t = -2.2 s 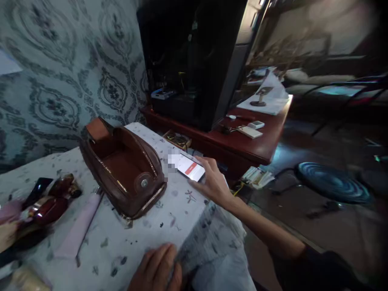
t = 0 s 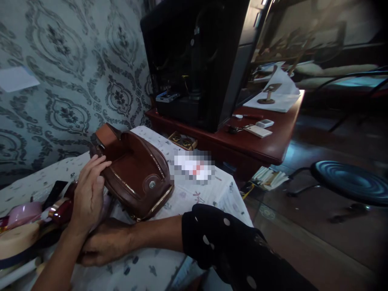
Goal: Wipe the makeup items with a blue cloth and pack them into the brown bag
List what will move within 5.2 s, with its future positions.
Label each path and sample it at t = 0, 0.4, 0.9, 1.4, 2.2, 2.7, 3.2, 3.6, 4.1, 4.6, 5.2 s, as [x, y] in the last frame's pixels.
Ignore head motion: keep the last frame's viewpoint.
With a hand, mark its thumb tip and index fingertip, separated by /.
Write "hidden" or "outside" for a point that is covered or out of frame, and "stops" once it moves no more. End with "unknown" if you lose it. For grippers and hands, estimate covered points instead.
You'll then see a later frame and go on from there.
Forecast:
left hand: [100, 176]/[112, 165] [99, 179]/[110, 167] [99, 178]/[110, 166] [99, 178]/[111, 166] [102, 176]/[116, 162] [104, 175]/[115, 163] [154, 212]/[161, 190] [197, 166]/[187, 155] [198, 166]/[188, 156] [194, 168]/[190, 157] [191, 166]/[190, 156]
right hand: [74, 264]/[79, 260] [76, 266]/[78, 261] outside [196, 172]/[180, 148] [192, 173]/[175, 155] [190, 169]/[176, 155] [195, 153]/[190, 143] [198, 150]/[195, 149] stops

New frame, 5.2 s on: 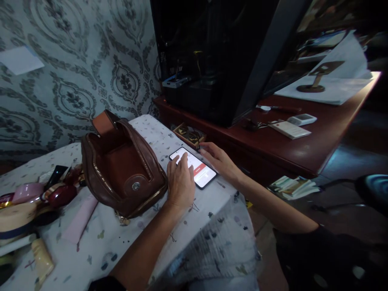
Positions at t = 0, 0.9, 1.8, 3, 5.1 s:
brown leather bag: [124, 168] [124, 168] [124, 168] [124, 168] [137, 161]
left hand: [190, 166]/[189, 153] [195, 166]/[187, 153] [185, 186]/[185, 169] [104, 240]/[117, 235] unknown
right hand: [200, 150]/[197, 146] [200, 151]/[196, 147] [203, 155]/[197, 151] [196, 193]/[190, 200] [103, 201]/[102, 177]

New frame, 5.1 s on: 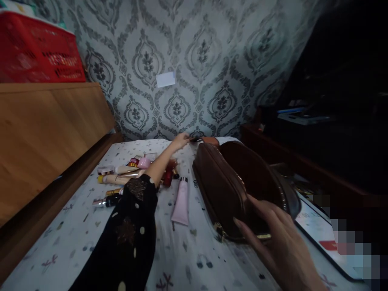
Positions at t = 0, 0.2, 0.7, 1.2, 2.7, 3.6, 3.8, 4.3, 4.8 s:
blue cloth: hidden hidden hidden hidden [119, 174] [119, 172] [103, 153] [134, 171] [138, 163]
pale pink tube: [181, 202] [181, 202] [178, 196] [176, 191] [170, 195] stops
right hand: [240, 218]/[243, 195] [220, 224]/[216, 208] [173, 206]/[169, 193] [176, 201]/[171, 191] [173, 193]/[171, 187] stops

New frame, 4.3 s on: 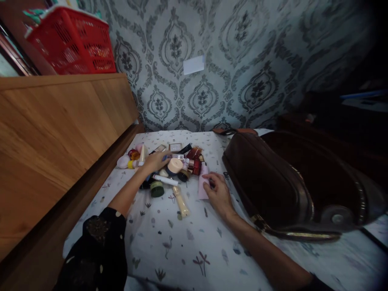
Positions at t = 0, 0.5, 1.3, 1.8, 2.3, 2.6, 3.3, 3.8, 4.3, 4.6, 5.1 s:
blue cloth: [165, 158] [168, 151] [171, 142] [164, 167] [171, 177] [177, 185] hidden hidden hidden [145, 187] [123, 178]
red jar with gold lid: [195, 167] [195, 167] [195, 167] [195, 167] [199, 166] [191, 160] [157, 201] [126, 189] [154, 195] [171, 198] [177, 195]
pale pink tube: [203, 183] [204, 182] [212, 176] [212, 176] [210, 176] [209, 175] [202, 182] stops
slim white cosmetic stick: [166, 179] [166, 179] [166, 179] [166, 179] [166, 181] [166, 181] [166, 183] [180, 182] [178, 181] hidden hidden
left hand: [168, 158]/[170, 152] [197, 155]/[194, 151] [184, 153]/[189, 149] [185, 166]/[186, 163] [201, 177]/[201, 161] [197, 168]/[191, 155] [160, 212]/[163, 191] [130, 196]/[129, 182] [156, 205]/[156, 186] [151, 189]/[153, 179] [123, 180]/[130, 173]
right hand: [205, 183]/[202, 177] [205, 184]/[201, 177] [208, 186]/[206, 173] [207, 186]/[205, 174] [206, 185]/[205, 174] [206, 183]/[206, 172] [174, 190]/[167, 183] [190, 184]/[184, 179] [164, 202]/[164, 182] [167, 198]/[168, 190] [176, 190]/[175, 184]

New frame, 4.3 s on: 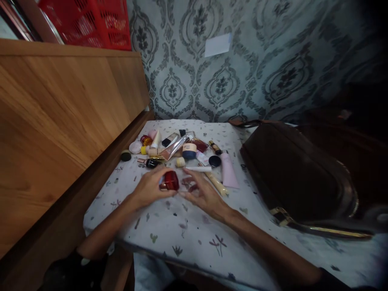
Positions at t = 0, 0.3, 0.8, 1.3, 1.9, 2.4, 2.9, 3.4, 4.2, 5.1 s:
blue cloth: hidden [165, 172] [140, 163] [178, 155] [181, 166] [184, 177] [176, 167] [195, 176] [188, 183] [193, 181]
red jar with gold lid: [170, 181] [189, 185] [195, 182] [198, 180] [203, 182] [201, 176] [202, 175] [203, 184] [198, 189] [201, 191]
beige and navy jar: [189, 151] [189, 151] [189, 151] [196, 157] [200, 157] stops
shiny silver tube: [173, 147] [173, 147] [173, 147] [192, 145] [199, 147] stops
left hand: [174, 190]/[174, 172] [168, 174]/[169, 165] [138, 164]/[144, 158] [182, 157]/[183, 150] [201, 173]/[206, 176] [188, 174]/[192, 160] [181, 166]/[179, 163] [196, 184]/[202, 173] [195, 171]/[194, 178] [199, 190]/[200, 180]
right hand: [184, 188]/[182, 169] [189, 184]/[186, 176] [198, 177]/[194, 172] [199, 177]/[196, 171] [192, 191]/[196, 173] [199, 185]/[197, 169] [203, 182]/[198, 169] [203, 180]/[195, 180] [186, 197]/[193, 179] [203, 174]/[195, 191]

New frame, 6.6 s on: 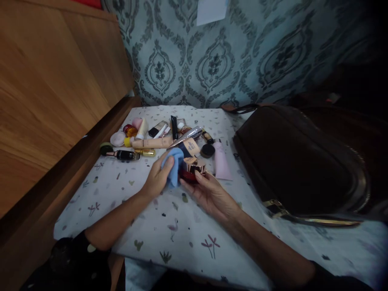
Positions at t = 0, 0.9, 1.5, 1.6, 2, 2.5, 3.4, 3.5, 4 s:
blue cloth: [173, 165] [169, 173] [182, 179] [181, 179] [177, 178] [178, 173] [182, 181] [182, 181] [190, 190]
red jar with gold lid: [192, 171] [196, 173] [201, 168] [201, 168] [199, 170] [196, 173] [194, 174] [194, 174] [196, 169]
left hand: [175, 156]/[180, 157] [176, 159]/[172, 165] [185, 180]/[192, 177] [187, 179]/[191, 176] [185, 171]/[182, 173] [183, 173]/[188, 168] [183, 181]/[192, 175] [183, 182]/[193, 176] [184, 192]/[195, 185]
right hand: [194, 172]/[190, 162] [206, 162]/[192, 163] [210, 158]/[198, 158] [209, 159]/[196, 159] [209, 158]/[192, 164] [196, 169]/[192, 163] [199, 165]/[196, 170] [199, 165]/[198, 171] [203, 163]/[200, 171]

